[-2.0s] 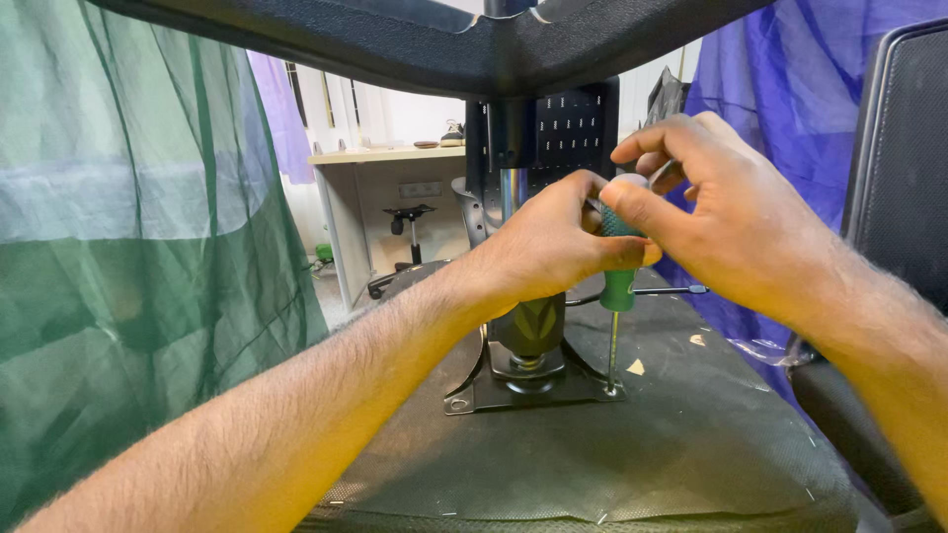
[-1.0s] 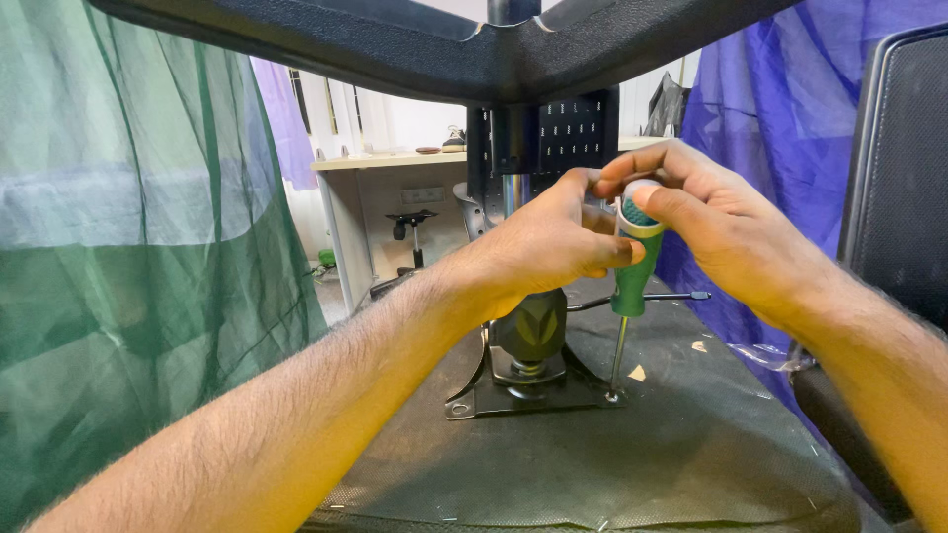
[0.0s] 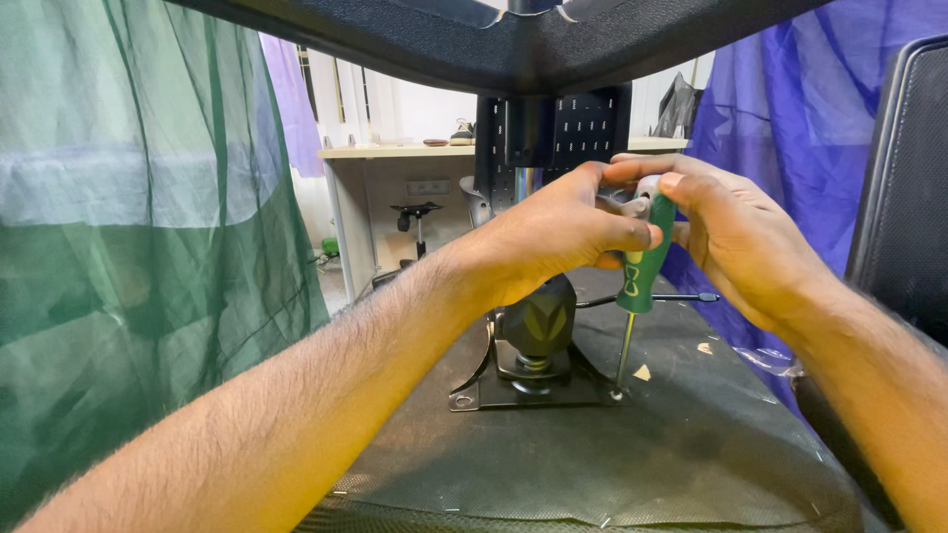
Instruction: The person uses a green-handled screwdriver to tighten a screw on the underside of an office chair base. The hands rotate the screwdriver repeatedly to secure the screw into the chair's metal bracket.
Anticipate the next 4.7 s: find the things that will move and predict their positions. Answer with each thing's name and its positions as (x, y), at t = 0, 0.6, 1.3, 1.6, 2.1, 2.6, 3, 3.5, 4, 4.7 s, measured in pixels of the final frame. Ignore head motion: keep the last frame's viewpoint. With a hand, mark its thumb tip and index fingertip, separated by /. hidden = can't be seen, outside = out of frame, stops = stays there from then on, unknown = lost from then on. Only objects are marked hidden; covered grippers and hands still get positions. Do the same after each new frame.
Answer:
left hand: (660, 233)/(639, 181) (674, 251)/(619, 190) (646, 240)/(629, 178) (659, 243)/(612, 173) (672, 252)/(616, 170) (653, 248)/(618, 176) (673, 270)/(624, 195) (665, 245)/(641, 185) (676, 254)/(631, 178) (670, 244)/(638, 193)
right hand: (671, 177)/(621, 175) (632, 197)/(649, 152) (674, 191)/(639, 180) (640, 197)/(639, 170) (640, 196)/(645, 167) (667, 183)/(640, 173) (624, 220)/(656, 170) (689, 196)/(660, 183) (636, 216)/(659, 180) (682, 181)/(655, 164)

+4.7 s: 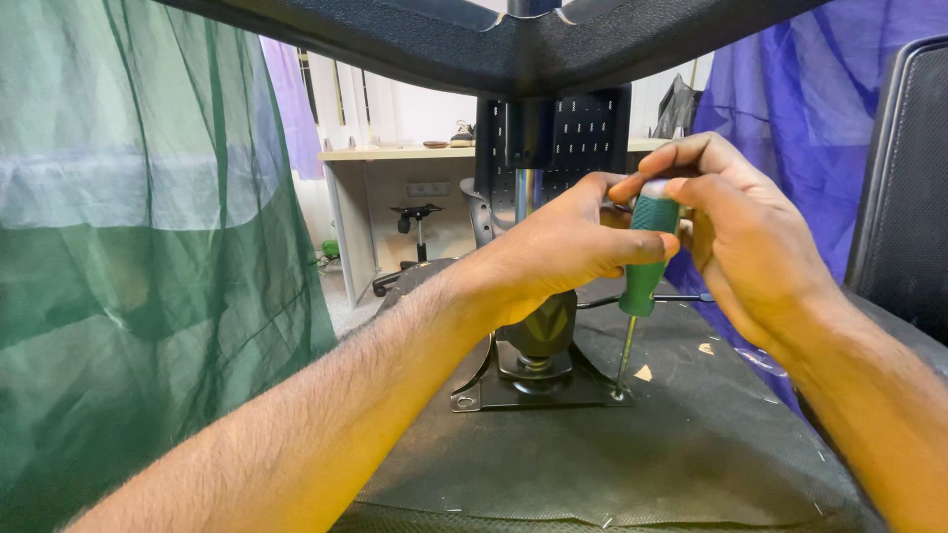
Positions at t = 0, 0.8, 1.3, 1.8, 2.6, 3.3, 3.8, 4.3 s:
left hand: (669, 248)/(636, 196) (689, 264)/(642, 203) (652, 245)/(642, 194) (673, 254)/(620, 181) (657, 259)/(636, 190) (691, 280)/(635, 214) (635, 246)/(620, 175) (653, 261)/(610, 222)
right hand: (680, 185)/(654, 167) (637, 202)/(663, 192) (681, 195)/(651, 187) (646, 211)/(635, 190) (685, 187)/(656, 178) (626, 217)/(648, 183) (668, 199)/(642, 181) (624, 237)/(632, 189)

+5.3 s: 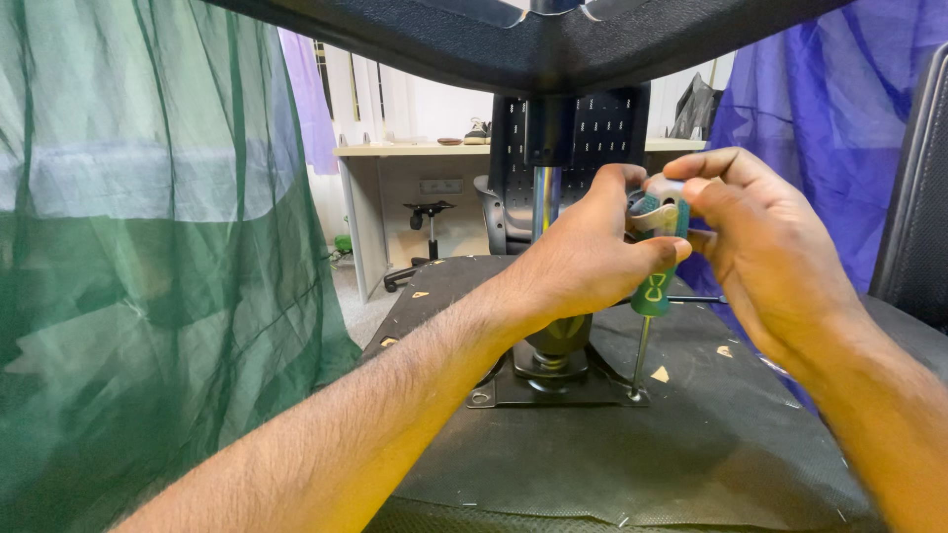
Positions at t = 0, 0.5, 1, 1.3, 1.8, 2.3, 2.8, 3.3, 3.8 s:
left hand: (678, 248)/(630, 176) (695, 277)/(630, 206) (673, 243)/(639, 166) (670, 245)/(621, 164) (699, 263)/(642, 189) (672, 254)/(637, 167) (700, 281)/(644, 188) (673, 254)/(658, 176) (696, 266)/(649, 186)
right hand: (699, 185)/(676, 171) (640, 214)/(679, 179) (723, 188)/(701, 173) (667, 190)/(670, 174) (653, 202)/(662, 194) (693, 190)/(676, 178) (646, 225)/(688, 189) (712, 201)/(679, 176) (659, 223)/(669, 190)

